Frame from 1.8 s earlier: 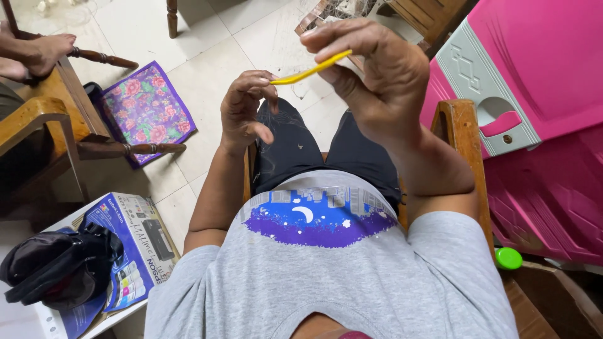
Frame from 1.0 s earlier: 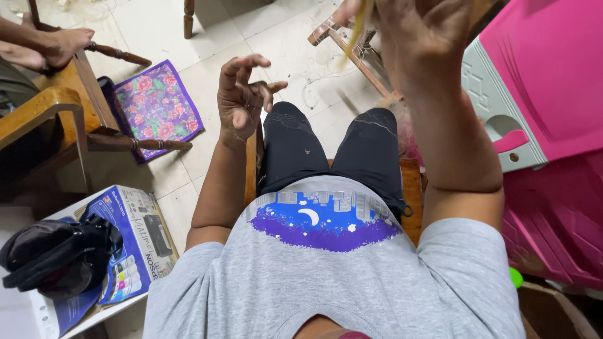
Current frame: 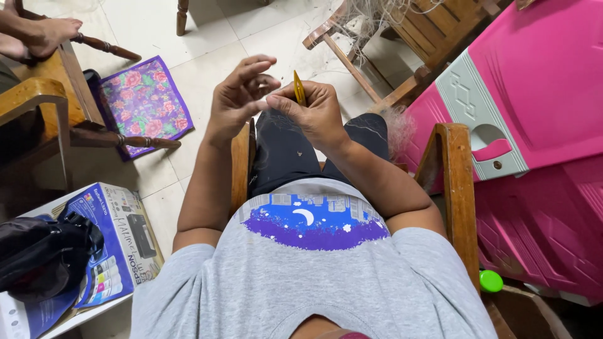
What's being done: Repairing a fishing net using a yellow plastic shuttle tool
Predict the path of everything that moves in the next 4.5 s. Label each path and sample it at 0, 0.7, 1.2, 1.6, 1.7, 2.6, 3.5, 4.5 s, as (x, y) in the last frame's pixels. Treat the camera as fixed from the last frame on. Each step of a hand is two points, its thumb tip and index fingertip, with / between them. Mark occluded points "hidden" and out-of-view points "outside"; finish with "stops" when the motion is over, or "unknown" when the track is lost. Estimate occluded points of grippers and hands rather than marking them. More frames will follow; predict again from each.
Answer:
yellow plastic netting shuttle: (300, 92) (300, 80) (296, 77) (291, 82) (290, 82) (215, 38) (229, 45) hidden
clear nylon fishing net: (265, 100) (265, 87) (261, 82) (252, 84) (250, 85) (217, 75) (231, 87) (215, 83)
left hand: (270, 104)/(267, 64) (243, 67)/(253, 70) (245, 68)/(245, 72) (223, 61)/(227, 69) (220, 64)/(225, 69) (206, 74)/(212, 76) (217, 88)/(224, 93) (195, 86)/(196, 51)
right hand: (271, 100)/(271, 98) (270, 86)/(271, 81) (266, 86)/(266, 81) (262, 87)/(264, 84) (260, 88)/(262, 86) (234, 5)/(210, 24) (237, 91)/(234, 77) unknown

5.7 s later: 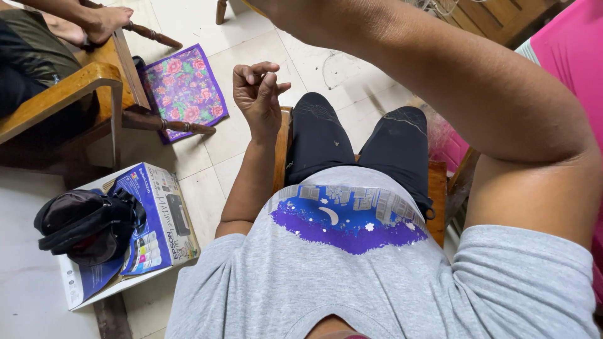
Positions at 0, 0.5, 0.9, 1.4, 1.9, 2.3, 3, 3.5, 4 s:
yellow plastic netting shuttle: hidden hidden hidden (312, 82) (318, 74) (303, 110) (279, 149) (293, 158) (310, 147)
clear nylon fishing net: (271, 75) (281, 76) (285, 70) (297, 73) (306, 80) (309, 78) (280, 89) (299, 91) (281, 92)
left hand: (271, 75)/(254, 81) (277, 75)/(256, 84) (282, 70)/(261, 79) (292, 69)/(268, 77) (305, 74)/(282, 80) (305, 79)/(283, 85) (271, 88)/(259, 89) (298, 91)/(269, 89) (284, 91)/(254, 85)

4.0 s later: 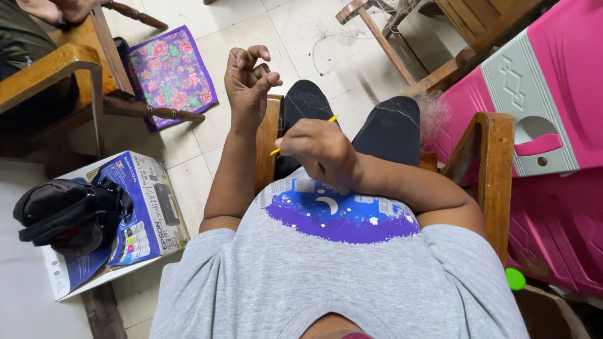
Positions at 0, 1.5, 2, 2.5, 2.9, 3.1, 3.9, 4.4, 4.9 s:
yellow plastic netting shuttle: (305, 135) (286, 84) (273, 85) (252, 116) (262, 116) (264, 91) (291, 77) (298, 77) (301, 81)
clear nylon fishing net: (275, 77) (264, 79) (240, 72) (197, 54) (212, 56) (228, 63) (271, 77) (276, 76) (278, 81)
left hand: (278, 77)/(246, 69) (259, 72)/(239, 73) (231, 65)/(210, 68) (188, 49)/(165, 58) (205, 49)/(183, 58) (220, 56)/(198, 63) (261, 71)/(241, 73) (273, 70)/(250, 73) (273, 75)/(254, 81)
right hand: (292, 146)/(278, 147) (286, 83)/(286, 79) (285, 95)/(275, 93) (258, 127)/(246, 130) (269, 131)/(256, 132) (280, 102)/(267, 100) (302, 71)/(293, 73) (302, 71)/(302, 71) (300, 75)/(303, 76)

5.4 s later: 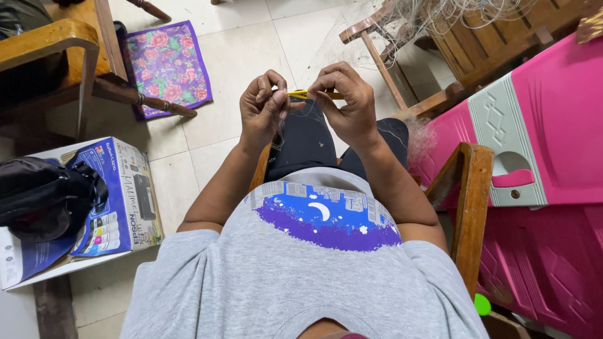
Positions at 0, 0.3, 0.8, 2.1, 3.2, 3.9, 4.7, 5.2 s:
yellow plastic netting shuttle: (309, 94) (294, 97) (299, 116) (365, 115) (325, 90) (323, 94) (282, 127) (281, 153)
clear nylon fishing net: (286, 94) (284, 103) (299, 101) (294, 91) (297, 92) (301, 94) (306, 95) (311, 101)
left hand: (283, 93)/(265, 102) (285, 99)/(268, 107) (295, 97)/(276, 113) (293, 92)/(260, 102) (292, 87)/(273, 108) (297, 87)/(278, 105) (304, 95)/(284, 109) (310, 101)/(280, 110)
right hand: (310, 90)/(312, 89) (293, 100)/(293, 88) (298, 129)/(296, 128) (391, 123)/(399, 124) (328, 90)/(324, 83) (320, 91)/(327, 95) (264, 163)/(254, 156) (253, 196)/(245, 189)

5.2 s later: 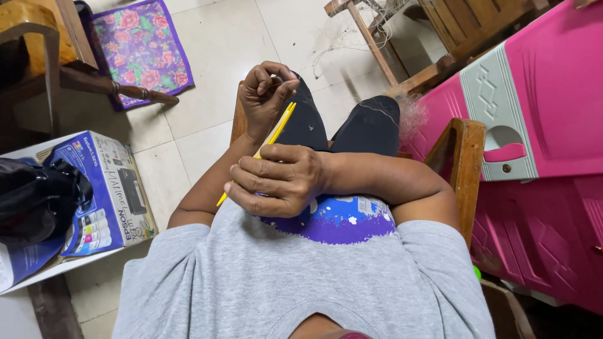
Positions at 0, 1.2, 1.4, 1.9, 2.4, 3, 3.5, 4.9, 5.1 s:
yellow plastic netting shuttle: (266, 144) (314, 80) (315, 81) (320, 82) (333, 108) (334, 101) (378, 82) outside outside
clear nylon fishing net: (296, 83) (262, 66) (264, 65) (285, 83) (281, 56) (297, 69) (325, 59) (367, 30) (369, 28)
left hand: (295, 83)/(264, 94) (243, 53)/(242, 52) (252, 58)/(247, 53) (255, 99)/(275, 83) (237, 87)/(265, 52) (227, 56)/(295, 14) (261, 49)/outside (305, 67)/(370, 7) (309, 70)/(372, 4)
right hand: (238, 193)/(229, 185) (318, 81)/(315, 77) (317, 82)/(315, 77) (321, 80)/(323, 77) (328, 109)/(330, 106) (330, 102)/(329, 97) (375, 81)/(373, 79) outside/(400, 14) outside/(397, 18)

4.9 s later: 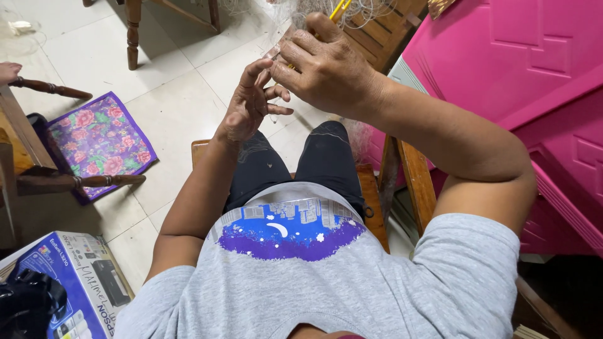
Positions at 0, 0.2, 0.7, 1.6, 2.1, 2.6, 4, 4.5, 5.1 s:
yellow plastic netting shuttle: (318, 33) (316, 37) (320, 32) (306, 36) (301, 39) (255, 64) (232, 132) (235, 113) (238, 110)
clear nylon fishing net: (269, 80) (270, 78) (273, 75) (260, 82) (254, 86) (227, 112) (217, 107) (224, 120) (234, 127)
left hand: (230, 120)/(271, 63) (233, 122)/(271, 60) (225, 108)/(281, 67) (220, 122)/(268, 59) (223, 124)/(262, 61) (196, 130)/(223, 77) (211, 136)/(206, 117) (219, 160)/(209, 124) (233, 156)/(218, 120)
right hand: (278, 51)/(285, 64) (278, 55)/(285, 67) (280, 47)/(288, 63) (269, 53)/(273, 70) (259, 58)/(265, 71) (221, 75)/(227, 76) (208, 142)/(204, 134) (238, 114)/(240, 110) (230, 106)/(228, 98)

